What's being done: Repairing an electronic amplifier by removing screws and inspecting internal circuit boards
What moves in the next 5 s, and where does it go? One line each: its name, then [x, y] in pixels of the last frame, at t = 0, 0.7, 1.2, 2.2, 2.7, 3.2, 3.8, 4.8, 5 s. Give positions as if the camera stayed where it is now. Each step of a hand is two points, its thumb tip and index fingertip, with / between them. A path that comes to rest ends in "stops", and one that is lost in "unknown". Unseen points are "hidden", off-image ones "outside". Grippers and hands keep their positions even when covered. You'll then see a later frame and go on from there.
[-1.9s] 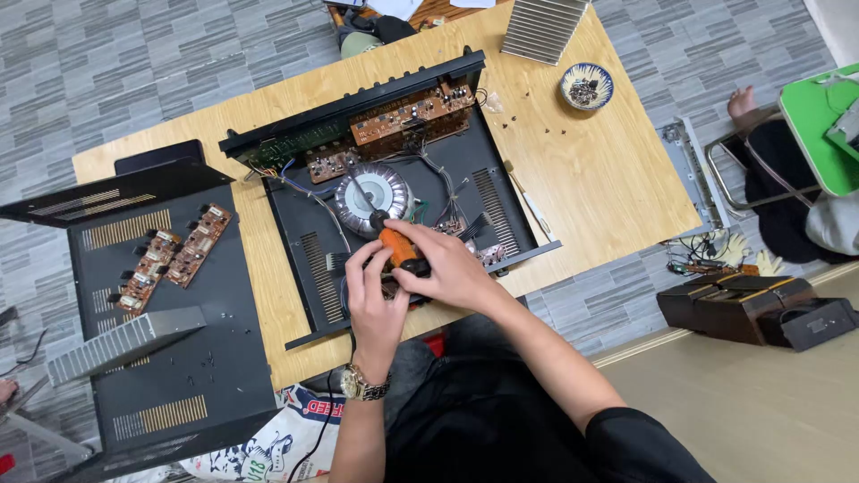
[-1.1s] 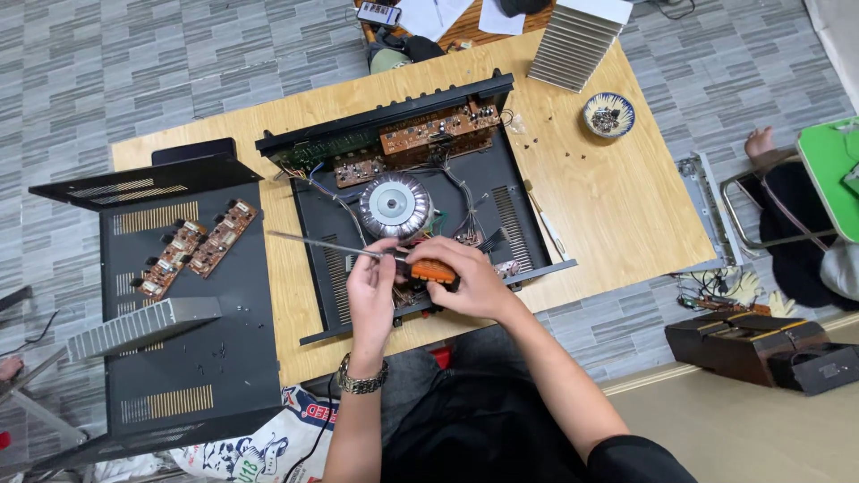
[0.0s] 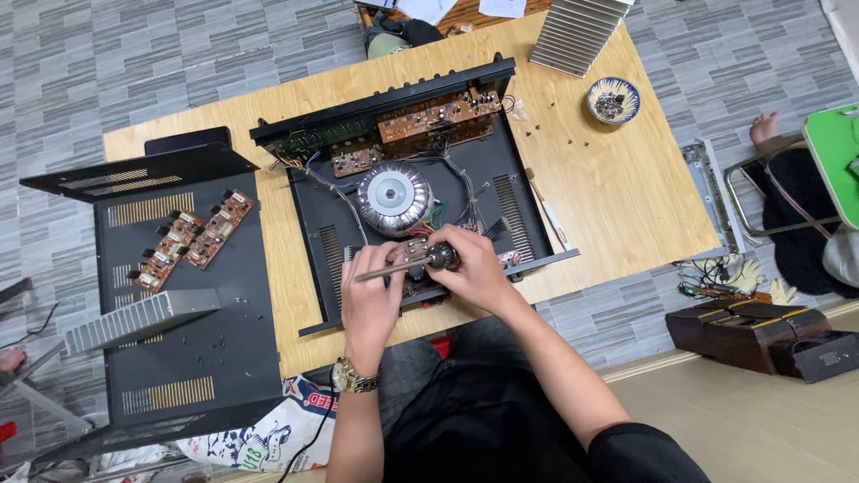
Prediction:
orange and black screwdriver: [427, 259] [407, 275] [408, 277] [407, 271] [401, 284] [616, 206] [631, 216] [604, 214] [602, 212]
right hand: [427, 264]/[426, 247] [414, 275]/[422, 256] [415, 277]/[422, 258] [424, 271]/[424, 254] [424, 277]/[418, 261] [585, 191]/[603, 198] [612, 199]/[617, 213] [597, 220]/[619, 209] [596, 218]/[617, 209]

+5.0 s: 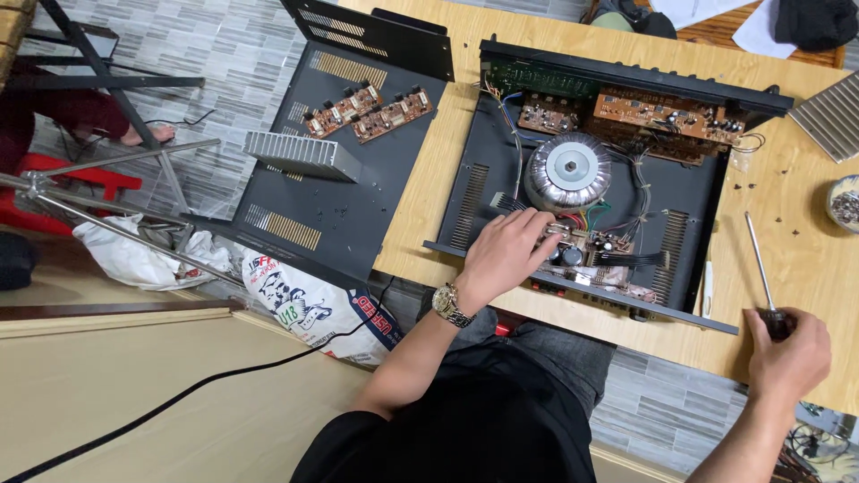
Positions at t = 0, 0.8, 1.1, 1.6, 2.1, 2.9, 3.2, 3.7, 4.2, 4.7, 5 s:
left hand: [557, 237]/[551, 221] [559, 237]/[553, 223] [555, 238]/[547, 223] [557, 239]/[547, 224] [555, 237]/[546, 224] [559, 240]/[552, 225] [515, 185]/[519, 171] [473, 108]/[472, 100] [475, 98]/[480, 88] [475, 97]/[480, 92] [474, 85]/[475, 96]
right hand: [750, 309]/[783, 314] [796, 312]/[819, 313] [752, 279]/[750, 266] [659, 258]/[667, 253] stops

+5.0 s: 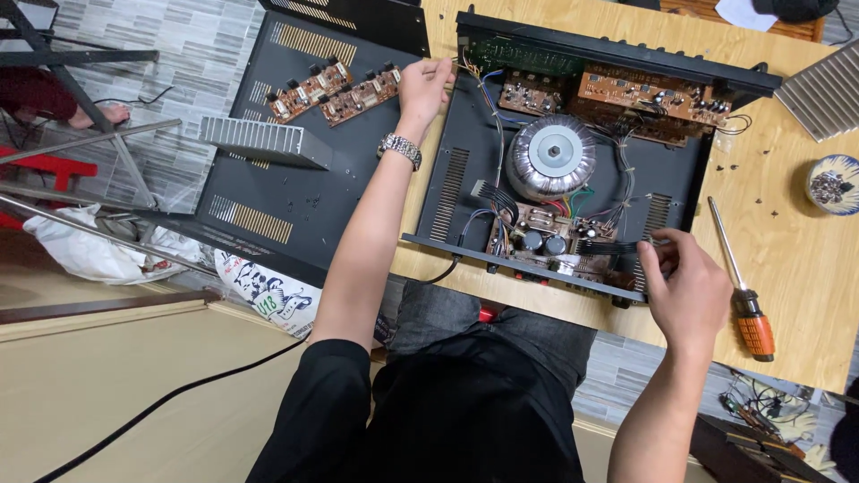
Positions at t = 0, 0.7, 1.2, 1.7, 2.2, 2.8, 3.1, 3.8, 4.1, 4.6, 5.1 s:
left hand: [450, 58]/[452, 69] [459, 50]/[457, 56] [457, 51]/[459, 46] [454, 48]/[455, 48] [456, 45]/[454, 47] [459, 41]/[453, 44] [455, 42]/[451, 47] [459, 40]/[455, 45] [460, 40]/[455, 44] [457, 42]/[456, 45] [453, 42]/[454, 44]

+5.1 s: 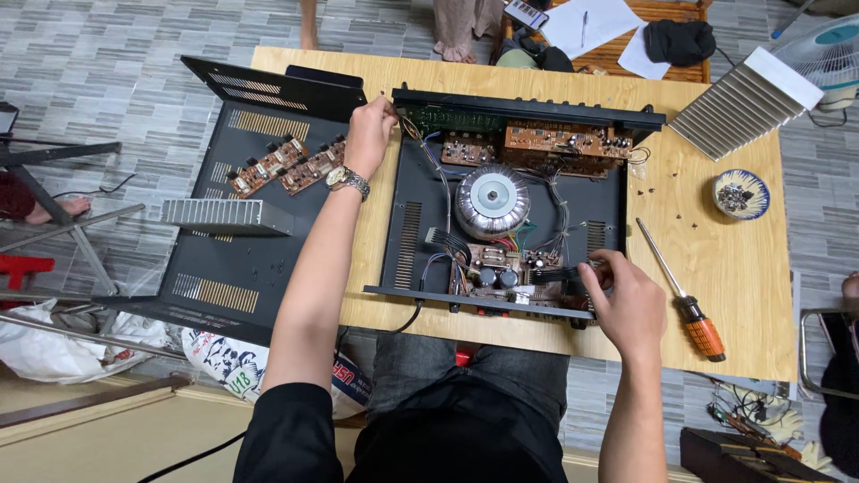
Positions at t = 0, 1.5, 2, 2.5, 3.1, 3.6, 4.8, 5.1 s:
white toothbrush with yellow head: hidden hidden hidden [628, 287] [628, 287] [627, 278] [457, 129] [485, 137]
left hand: [391, 116]/[392, 117] [217, 239]/[222, 208] [219, 216]/[227, 207] [242, 245]/[234, 198] [435, 295]/[432, 277] [460, 270]/[449, 269] [455, 264]/[437, 265] [456, 263]/[439, 261]
right hand: [584, 269]/[594, 260] [579, 275]/[587, 269] [583, 274]/[589, 267] [631, 282]/[629, 277] [679, 320]/[694, 312] [626, 298]/[641, 304] [478, 129]/[485, 128] [512, 140]/[513, 139]

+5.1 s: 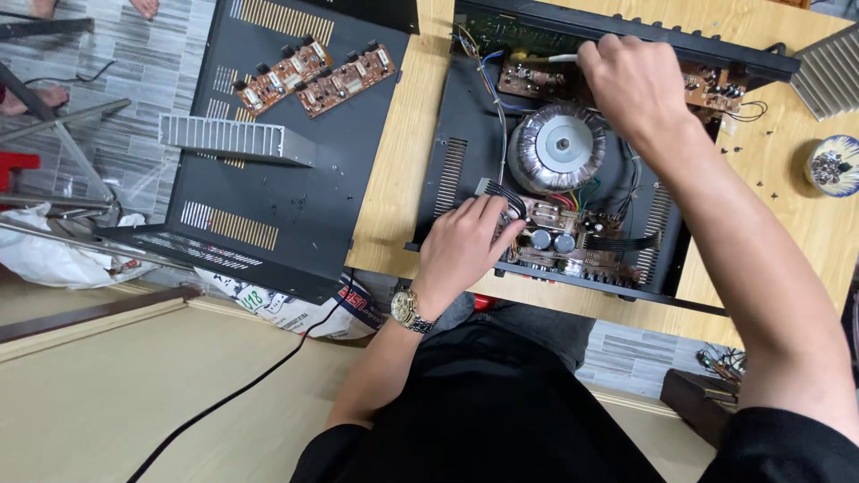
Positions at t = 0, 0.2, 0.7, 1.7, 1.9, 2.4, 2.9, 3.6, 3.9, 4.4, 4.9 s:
white toothbrush with yellow head: [565, 58] [580, 47] [611, 44] [620, 43] [596, 62] [583, 32] [557, 19] [504, 18] [538, 22] [602, 44] [623, 52]
left hand: [523, 222]/[501, 217] [522, 225]/[501, 218] [522, 225]/[503, 219] [523, 226]/[504, 215] [523, 225]/[503, 218] [521, 226]/[503, 218] [518, 227]/[500, 219] [516, 226]/[495, 221] [517, 225]/[494, 221] [518, 224]/[495, 221] [678, 266]/[650, 265]
right hand: [599, 65]/[600, 63] [600, 60]/[618, 58] [642, 43]/[663, 49] [645, 38]/[647, 51] [625, 64]/[618, 69] [570, 33]/[620, 41] [546, 13]/[592, 24] [488, 19]/[535, 21] [526, 25]/[571, 28] [598, 39]/[631, 49] [641, 47]/[666, 51]

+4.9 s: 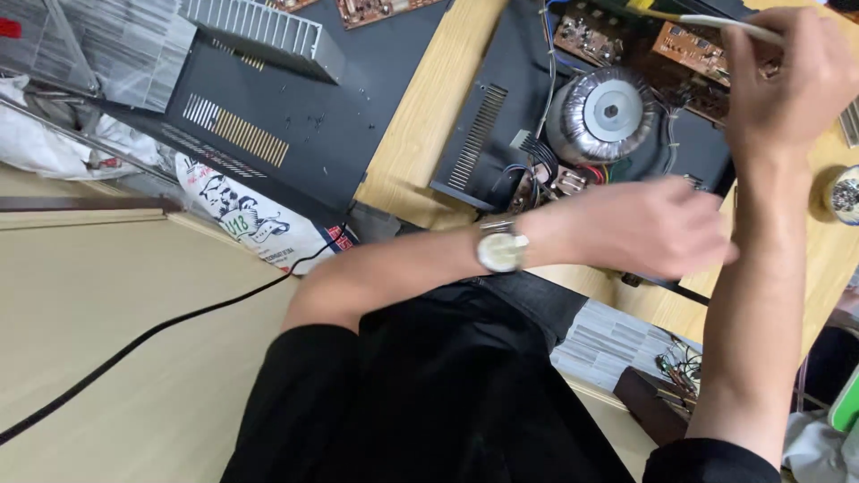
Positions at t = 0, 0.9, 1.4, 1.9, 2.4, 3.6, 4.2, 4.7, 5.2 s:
white toothbrush with yellow head: [711, 21] [724, 23] [749, 26] [742, 31] hidden [775, 19] [745, 79] [698, 77] [683, 94]
left hand: [727, 250]/[695, 245] [727, 106]/[725, 103] [669, 58]/[692, 23] [652, 54]/[660, 33] [663, 63]/[675, 29] [669, 56]/[667, 12] [657, 47]/[656, 61] stops
right hand: [731, 21]/[758, 30] [718, 28]/[734, 15] [740, 25]/[738, 17] [743, 32]/[737, 17] [760, 31]/[746, 15] [845, 16]/[791, 34] [727, 130]/[733, 104] [687, 145]/[688, 101] [674, 162]/[693, 103]

